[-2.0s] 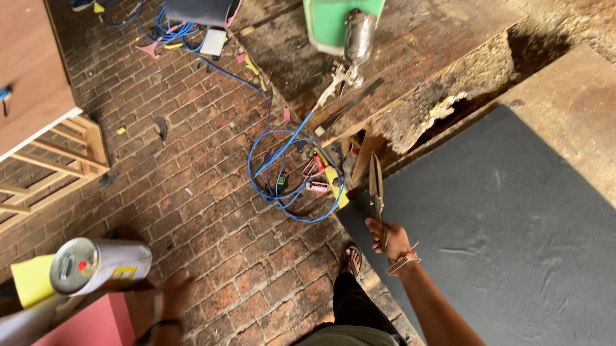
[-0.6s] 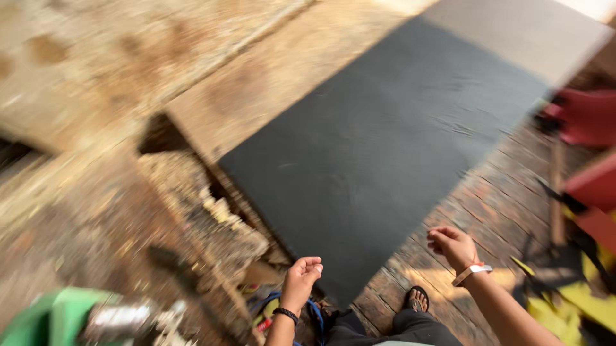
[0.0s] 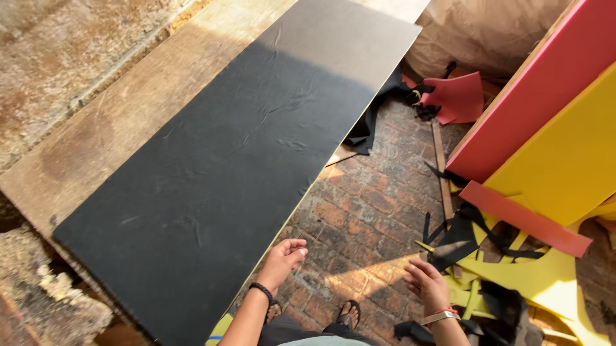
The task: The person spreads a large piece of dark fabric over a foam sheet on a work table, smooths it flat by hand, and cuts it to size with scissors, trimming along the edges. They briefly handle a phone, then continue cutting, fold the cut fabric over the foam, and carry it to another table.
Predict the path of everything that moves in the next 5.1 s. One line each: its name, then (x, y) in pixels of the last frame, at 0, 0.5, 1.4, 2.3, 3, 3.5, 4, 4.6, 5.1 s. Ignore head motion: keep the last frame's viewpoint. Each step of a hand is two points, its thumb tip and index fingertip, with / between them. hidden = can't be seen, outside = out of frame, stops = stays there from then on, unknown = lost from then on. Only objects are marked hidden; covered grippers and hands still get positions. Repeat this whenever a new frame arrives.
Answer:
dark fabric-covered yellow foam sheet: (245, 159) (245, 159) (245, 159) (270, 114) (282, 98) (221, 149) stops
left hand: (304, 250)/(305, 244) (296, 194)/(297, 192) (342, 99)/(341, 100) (339, 81)/(318, 81) (350, 62)/(335, 62) (373, 92)/(360, 100) (364, 117)/(354, 127) (349, 196)/(341, 205) (317, 258)/(311, 266)
right hand: (415, 263)/(408, 260) (407, 195)/(399, 194) (432, 97)/(429, 100) (395, 48)/(395, 53) (403, 27)/(403, 27) (377, 27)/(375, 29) (350, 62)/(349, 65) (312, 117)/(310, 120) (249, 172)/(248, 174)

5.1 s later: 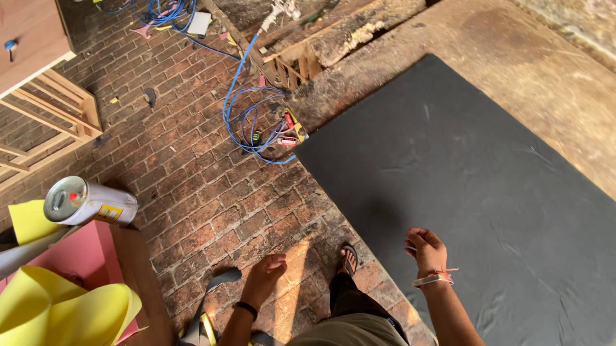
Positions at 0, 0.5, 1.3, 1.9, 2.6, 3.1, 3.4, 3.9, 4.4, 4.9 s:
large metal scissors: (321, 12) (321, 12) (321, 12) (323, 14) (331, 31) (374, 73) (397, 81) (377, 78) (292, 152) (241, 195)
left hand: (286, 267)/(286, 258) (299, 179)/(301, 174) (297, 119)/(303, 118) (327, 63)/(325, 50) (329, 77)/(349, 80) (358, 105)/(367, 107) (349, 94)/(353, 101) (340, 96)/(345, 103) (314, 124)/(320, 132) (288, 143)/(293, 151)
right hand: (411, 233)/(410, 231) (390, 175)/(389, 174) (381, 139)/(383, 134) (349, 145)/(348, 141) (307, 109)/(310, 106) (353, 118)/(345, 130) (382, 118)/(370, 131) (359, 121)/(351, 133) (269, 182)/(263, 191) (221, 217)/(223, 225)

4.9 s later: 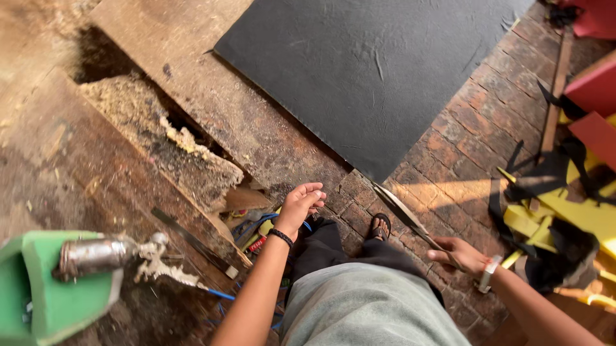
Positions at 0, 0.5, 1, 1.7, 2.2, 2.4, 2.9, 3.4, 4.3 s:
large metal scissors: (411, 221) (372, 182) (365, 171) (369, 175) (408, 158) (410, 151) (344, 143) (204, 182) (120, 191)
left hand: (317, 193)/(322, 187) (328, 223)/(329, 214) (323, 214)/(324, 206) (335, 163)/(328, 157) (336, 158)/(332, 161) (334, 152)/(329, 155) (296, 200)/(300, 199) (241, 224)/(241, 222) (281, 159)/(285, 151)
right hand: (427, 252)/(425, 253) (382, 203)/(393, 208) (375, 189)/(389, 195) (392, 212)/(403, 222) (421, 197)/(430, 207) (425, 190)/(434, 198) (368, 173)/(379, 175) (238, 196)/(252, 193) (453, 60)/(471, 22)

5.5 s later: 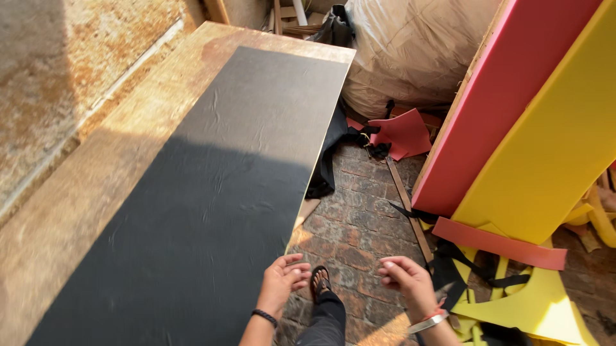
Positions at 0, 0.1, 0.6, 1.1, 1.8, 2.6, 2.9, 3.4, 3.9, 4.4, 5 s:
left hand: (301, 268)/(303, 257) (312, 245)/(310, 237) (333, 169)/(330, 170) (355, 81)/(350, 71) (297, 92)/(305, 95) (313, 83)/(295, 92) (319, 95)/(303, 109) (315, 103)/(281, 91) (296, 121)/(294, 117) (290, 125)/(285, 124) (276, 171)/(261, 176)
right hand: (390, 264)/(383, 262) (400, 245)/(393, 243) (404, 173)/(398, 174) (406, 101)/(402, 104) (346, 96)/(344, 99) (292, 75)/(286, 87) (289, 86)/(289, 102) (286, 85)/(273, 98) (281, 88)/(287, 98) (260, 99)/(269, 106) (225, 155)/(245, 162)

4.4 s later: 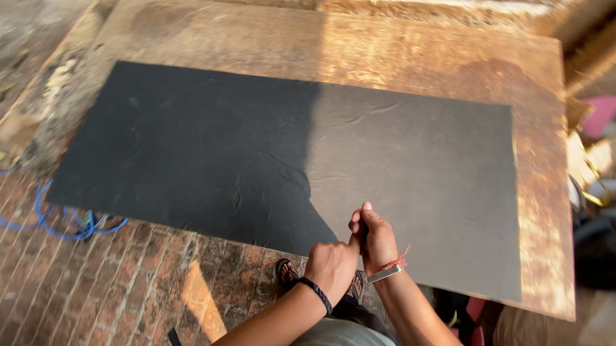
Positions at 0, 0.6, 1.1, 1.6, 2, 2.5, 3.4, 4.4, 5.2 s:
dark fabric-covered yellow foam sheet: (303, 168) (303, 168) (303, 168) (303, 168) (303, 168) (269, 169) (339, 186) (407, 187) (379, 183)
left hand: (346, 253)/(348, 245) (261, 247)/(258, 228) (184, 261)/(182, 244) (145, 235)/(137, 230) (100, 195)/(92, 182) (100, 192)/(93, 180) (62, 192)/(95, 186) (277, 280)/(299, 244) (327, 280)/(335, 254)
right hand: (368, 205)/(356, 221) (251, 186)/(248, 211) (157, 207)/(155, 227) (106, 191)/(109, 212) (69, 155)/(71, 173) (115, 162)/(116, 163) (186, 219)/(196, 217) (437, 304)/(444, 309) (429, 287)/(428, 290)

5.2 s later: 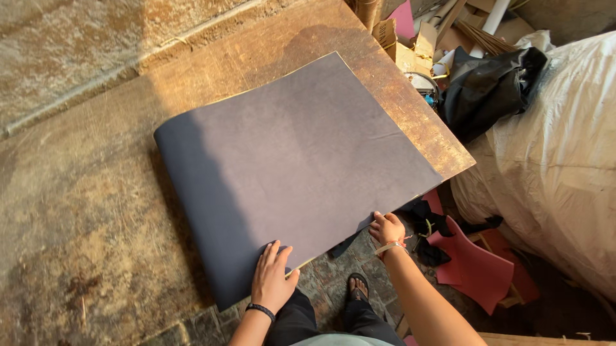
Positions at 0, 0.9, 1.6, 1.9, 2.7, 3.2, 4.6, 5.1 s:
dark fabric-covered yellow foam sheet: (294, 168) (291, 159) (173, 237) outside outside outside outside outside
left hand: (297, 271)/(289, 246) (271, 244)/(276, 240) (154, 344)/(153, 338) outside outside outside outside outside
right hand: (375, 211)/(377, 214) (373, 182)/(365, 187) (267, 231)/(263, 231) outside outside outside outside outside

